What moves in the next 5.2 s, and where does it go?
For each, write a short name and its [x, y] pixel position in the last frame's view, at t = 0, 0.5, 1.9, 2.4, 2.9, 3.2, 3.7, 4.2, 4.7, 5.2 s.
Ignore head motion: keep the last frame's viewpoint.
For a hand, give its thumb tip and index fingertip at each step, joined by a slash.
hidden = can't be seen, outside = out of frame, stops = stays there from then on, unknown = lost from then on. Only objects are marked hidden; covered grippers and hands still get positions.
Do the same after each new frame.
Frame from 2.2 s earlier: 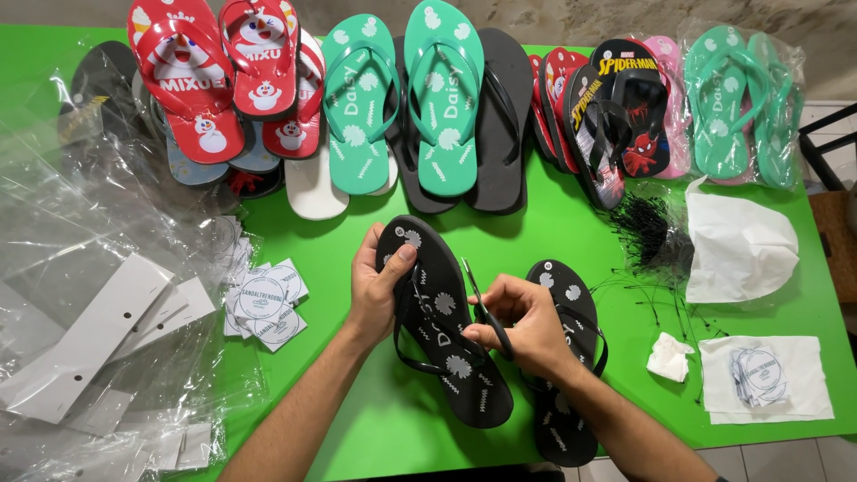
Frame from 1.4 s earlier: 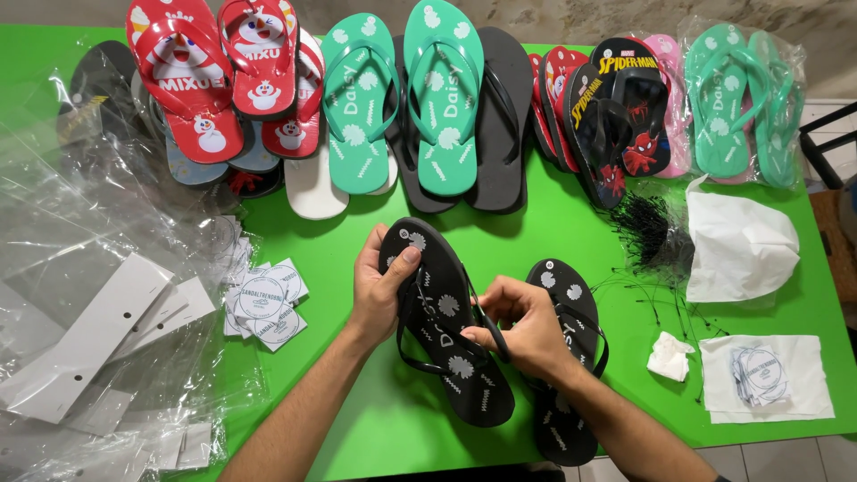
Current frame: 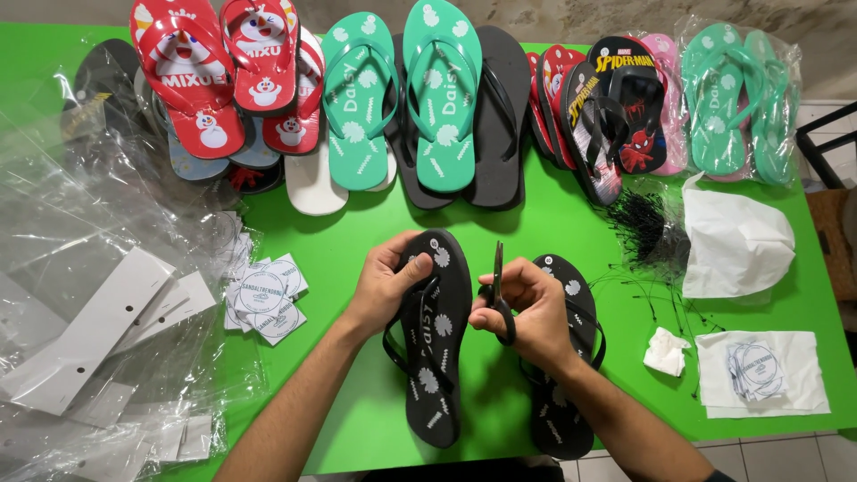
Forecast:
black Daisy flip-flop: [431, 335] [419, 347] [452, 314] [445, 308] [435, 302] [436, 301] [446, 288] [446, 296] [450, 302] [451, 303]
black-handled scissors: [497, 295] [486, 301] [532, 251] [525, 257] [520, 248] [520, 247] [529, 245] [530, 241] [532, 248] [532, 250]
left hand: [434, 252]/[441, 243] [444, 272]/[452, 252] [429, 287]/[481, 264] [378, 322]/[395, 368] outside outside [542, 379]/[551, 389] [428, 221]/[424, 232] [408, 220]/[414, 257] [437, 242]/[438, 249]
right hand: [466, 318]/[481, 280] [461, 325]/[470, 296] [491, 255]/[512, 228] [496, 260]/[514, 240] [486, 254]/[508, 234] [486, 253]/[508, 233] [497, 254]/[516, 235] [496, 247]/[517, 228] [497, 254]/[519, 233] [500, 256]/[520, 237]

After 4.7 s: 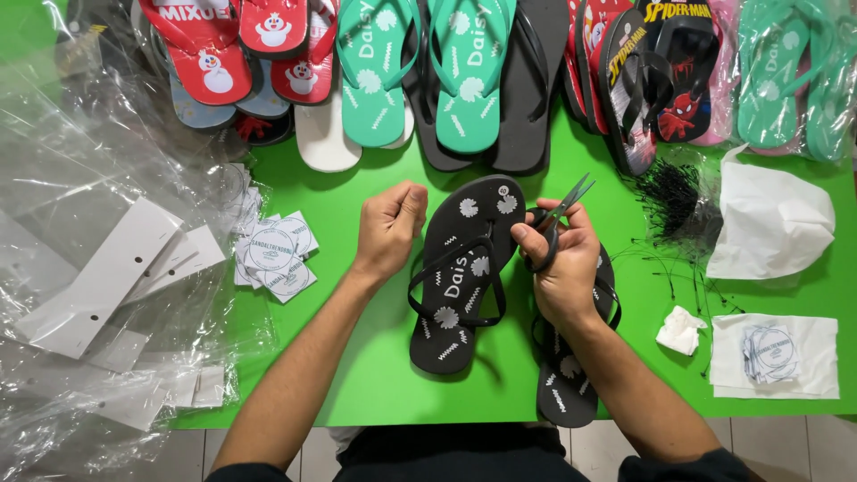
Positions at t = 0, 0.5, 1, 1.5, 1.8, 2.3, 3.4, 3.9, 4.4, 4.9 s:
black Daisy flip-flop: [461, 273] [462, 275] [441, 233] [465, 243] [460, 249] [469, 245] [443, 176] [444, 181] [475, 186] [474, 198]
black-handled scissors: [554, 220] [555, 222] [514, 237] [527, 233] [520, 237] [529, 228] [538, 247] [530, 251] [556, 230] [562, 224]
left hand: [420, 183]/[425, 224] [451, 209]/[451, 216] [382, 168]/[397, 195] [429, 197]/[425, 200] [395, 180]/[407, 216] [401, 179]/[419, 225] [435, 221]/[453, 215] [431, 230]/[451, 224] [466, 229]/[468, 226] [474, 237]/[462, 242]
right hand: [516, 225]/[541, 203] [519, 227]/[542, 206] [486, 258]/[495, 226] [494, 250]/[512, 220] [488, 256]/[507, 224] [491, 244]/[513, 217] [496, 266]/[521, 233] [489, 268]/[514, 234] [521, 240]/[536, 217] [516, 233]/[548, 207]

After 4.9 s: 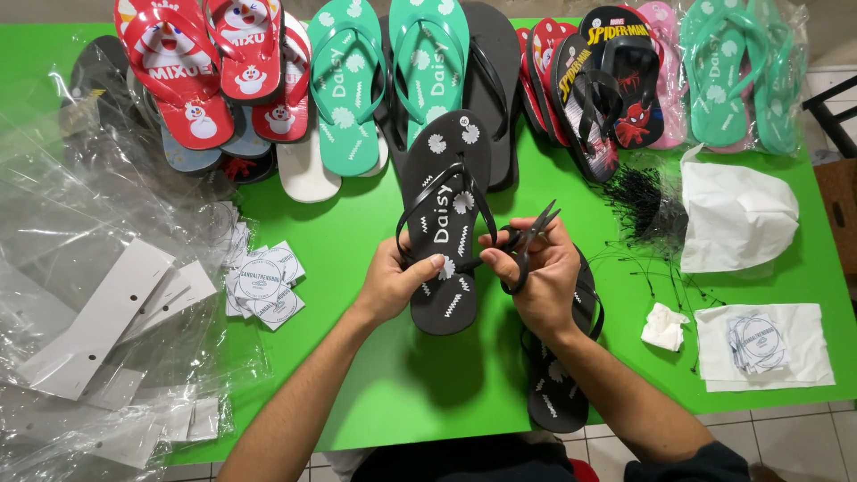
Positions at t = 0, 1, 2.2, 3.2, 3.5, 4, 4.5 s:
black Daisy flip-flop: [443, 222] [423, 290] [434, 331] [444, 339] [458, 345] [458, 346] [452, 337]
black-handled scissors: [526, 240] [459, 276] [473, 272] [480, 269] [477, 271] [464, 288] [468, 284]
left hand: [446, 258]/[436, 263] [412, 246]/[410, 222] [439, 266]/[434, 266] [438, 269]/[446, 268] [444, 276]/[435, 280] [445, 281]/[436, 283] [416, 253]/[425, 226]
right hand: [484, 251]/[513, 225] [440, 300]/[445, 264] [455, 274]/[468, 246] [452, 281]/[470, 247] [447, 287]/[464, 250] [440, 302]/[459, 257] [456, 293]/[463, 256]

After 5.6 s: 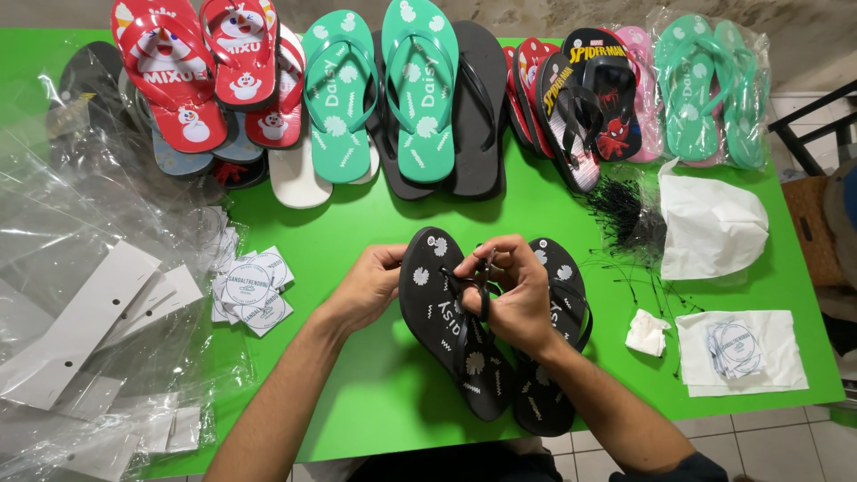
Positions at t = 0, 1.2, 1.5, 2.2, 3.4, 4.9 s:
black Daisy flip-flop: [451, 324] [452, 322] [451, 318] [456, 323] [456, 323] [435, 311]
black-handled scissors: [482, 278] [496, 259] [490, 275] [480, 279] [506, 255] [508, 244]
left hand: [432, 266]/[439, 259] [433, 272]/[419, 254] [431, 264]/[393, 253] [410, 233]/[421, 242] [449, 267]/[459, 264] [437, 257]/[428, 256]
right hand: [459, 286]/[479, 255] [460, 279]/[480, 241] [454, 289]/[476, 248] [457, 286]/[474, 259] [469, 275]/[494, 237] [466, 259]/[498, 232]

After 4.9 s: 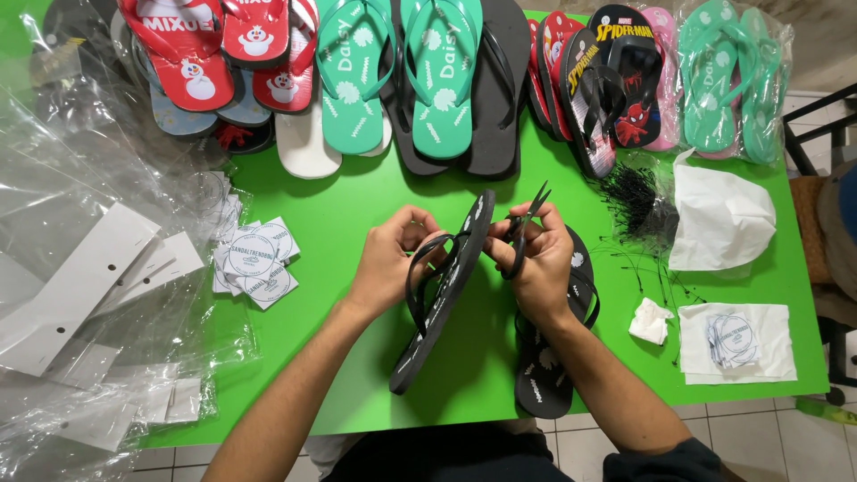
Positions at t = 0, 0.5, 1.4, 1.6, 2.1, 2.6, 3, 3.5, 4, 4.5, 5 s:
black Daisy flip-flop: [443, 291] [437, 286] [423, 286] [422, 285] [418, 283] stops
black-handled scissors: [522, 225] [520, 218] [514, 222] [508, 230] [495, 235] [481, 242] [476, 244] [491, 243] [478, 248] [478, 253] [478, 256]
left hand: [448, 236]/[439, 233] [443, 232]/[454, 238] [439, 235]/[447, 238] [441, 235]/[450, 240] [453, 242]/[462, 237] [444, 238]/[456, 234] [444, 239]/[456, 232] [445, 241]/[458, 235] [440, 239]/[457, 234] [434, 240]/[452, 237] [433, 240]/[450, 237]
right hand: [478, 238]/[511, 212] [480, 233]/[509, 211] [474, 241]/[498, 209] [472, 245]/[495, 212] [467, 246]/[487, 215] [459, 244]/[475, 220] [457, 252]/[467, 227] [482, 260]/[487, 235] [477, 267]/[493, 252] [475, 265]/[490, 257] [491, 272]/[490, 259]

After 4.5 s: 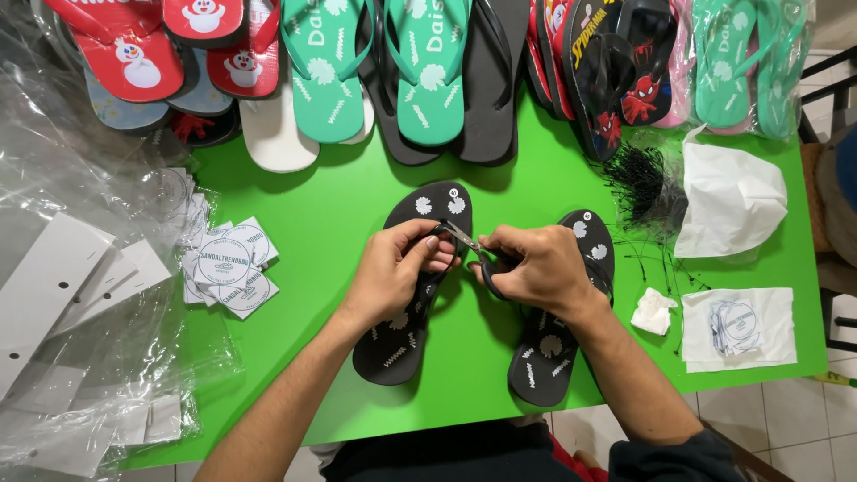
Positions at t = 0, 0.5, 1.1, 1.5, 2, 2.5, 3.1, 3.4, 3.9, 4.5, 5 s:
right hand: [474, 263]/[491, 254] [491, 268]/[491, 256] [485, 257]/[491, 249] [501, 269]/[498, 255] [502, 275]/[493, 256] [500, 277]/[491, 256] [481, 269]/[492, 260] [484, 268]/[491, 259] [489, 269]/[487, 256] [484, 266]/[490, 258] [502, 276]/[493, 260]

